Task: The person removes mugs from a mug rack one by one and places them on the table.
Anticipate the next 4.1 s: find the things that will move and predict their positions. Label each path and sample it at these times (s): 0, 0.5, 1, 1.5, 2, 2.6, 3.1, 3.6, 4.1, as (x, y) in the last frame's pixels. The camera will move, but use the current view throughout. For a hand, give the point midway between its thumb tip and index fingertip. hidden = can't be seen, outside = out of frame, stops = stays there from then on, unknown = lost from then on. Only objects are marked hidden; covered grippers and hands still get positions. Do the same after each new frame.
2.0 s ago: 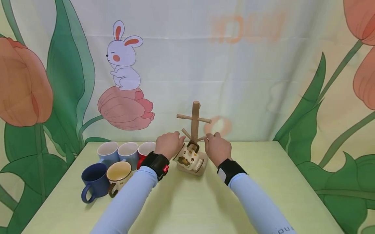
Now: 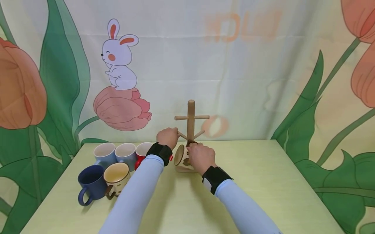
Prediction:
cream patterned mug with brown handle: (183, 157) (186, 157) (189, 156) (190, 156) (193, 156) (195, 155) stops
left hand: (175, 133) (173, 135) (172, 136) (172, 137) (173, 138) (173, 140) (172, 141) (171, 147) (175, 167)
right hand: (187, 147) (191, 146) (193, 145) (195, 145) (196, 143) (198, 141) (198, 141) (205, 142) (200, 153)

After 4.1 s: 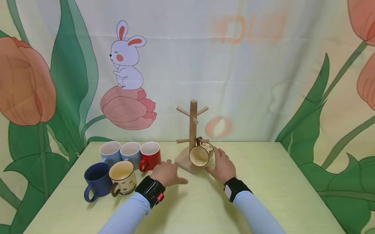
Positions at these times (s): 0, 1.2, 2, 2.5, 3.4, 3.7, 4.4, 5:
cream patterned mug with brown handle: (201, 154) (199, 155) (208, 153) (215, 162) (198, 194) (197, 199) (200, 195) (195, 184)
left hand: (178, 167) (176, 172) (176, 173) (173, 173) (186, 171) (185, 182) (184, 184) (180, 180)
right hand: (203, 153) (195, 152) (202, 150) (208, 156) (193, 181) (192, 185) (195, 182) (203, 166)

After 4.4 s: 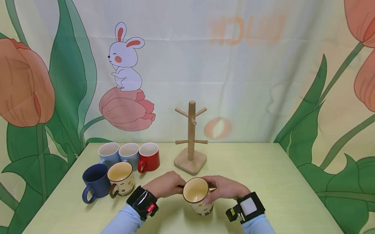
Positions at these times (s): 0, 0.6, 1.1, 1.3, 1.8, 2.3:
cream patterned mug with brown handle: (198, 196) (193, 185) (177, 170) (167, 169) (150, 170) (148, 171)
left hand: (182, 185) (179, 181) (167, 171) (160, 168) (145, 170) (144, 173)
right hand: (193, 183) (201, 167) (213, 161) unknown

